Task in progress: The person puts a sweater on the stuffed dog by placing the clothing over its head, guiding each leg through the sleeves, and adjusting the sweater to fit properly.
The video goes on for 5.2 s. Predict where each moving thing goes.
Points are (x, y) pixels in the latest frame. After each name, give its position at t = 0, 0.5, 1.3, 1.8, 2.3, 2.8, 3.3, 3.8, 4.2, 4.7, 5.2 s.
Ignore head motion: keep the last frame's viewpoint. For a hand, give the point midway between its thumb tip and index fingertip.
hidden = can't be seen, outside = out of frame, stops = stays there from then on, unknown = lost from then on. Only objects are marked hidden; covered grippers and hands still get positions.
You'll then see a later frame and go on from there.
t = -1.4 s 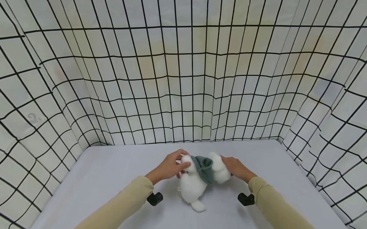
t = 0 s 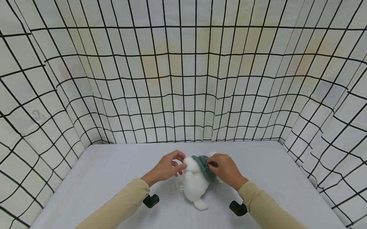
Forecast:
white stuffed dog: (201, 174) (201, 174) (202, 174) (203, 174) (203, 174) (204, 172) (204, 172) (205, 170) (207, 170) (206, 169) (207, 162)
small green sweater: (204, 167) (203, 167) (201, 167) (201, 166) (199, 168) (200, 167) (207, 168) (207, 165) (209, 166) (205, 165) (205, 158)
left hand: (179, 163) (180, 162) (187, 164) (194, 159) (192, 160) (188, 167) (185, 167) (190, 161) (196, 164) (188, 163) (188, 152)
right hand: (200, 165) (196, 164) (195, 167) (195, 167) (193, 164) (197, 158) (197, 156) (212, 152) (214, 152) (212, 157) (211, 159)

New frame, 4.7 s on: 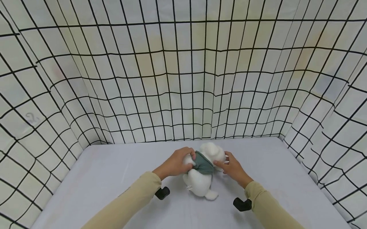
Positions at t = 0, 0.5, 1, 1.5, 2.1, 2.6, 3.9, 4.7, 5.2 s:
white stuffed dog: (205, 168) (206, 161) (209, 160) (205, 160) (204, 161) stops
left hand: (186, 162) (186, 151) (185, 152) (183, 153) (184, 158) (181, 164) (191, 167) (192, 171) (188, 175)
right hand: (211, 156) (210, 157) (210, 158) (208, 156) (206, 156) (206, 161) (203, 167) (203, 171) (204, 175)

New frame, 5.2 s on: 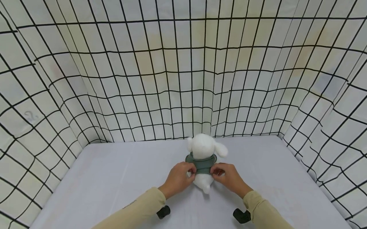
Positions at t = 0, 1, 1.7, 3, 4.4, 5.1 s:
white stuffed dog: (202, 161) (205, 166) (202, 158) (216, 153) (208, 157) (202, 149)
small green sweater: (202, 164) (203, 177) (202, 166) (213, 160) (207, 158) (200, 156)
left hand: (188, 174) (184, 187) (183, 168) (198, 160) (192, 153) (187, 153)
right hand: (204, 174) (208, 188) (204, 168) (211, 157) (206, 160) (204, 153)

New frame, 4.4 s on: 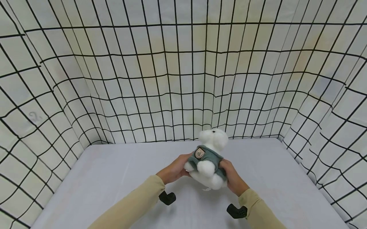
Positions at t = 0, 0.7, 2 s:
white stuffed dog: (209, 158) (203, 150) (192, 149)
small green sweater: (208, 160) (200, 157) (191, 161)
left hand: (192, 154) (187, 154) (177, 152)
right hand: (207, 161) (205, 154) (192, 152)

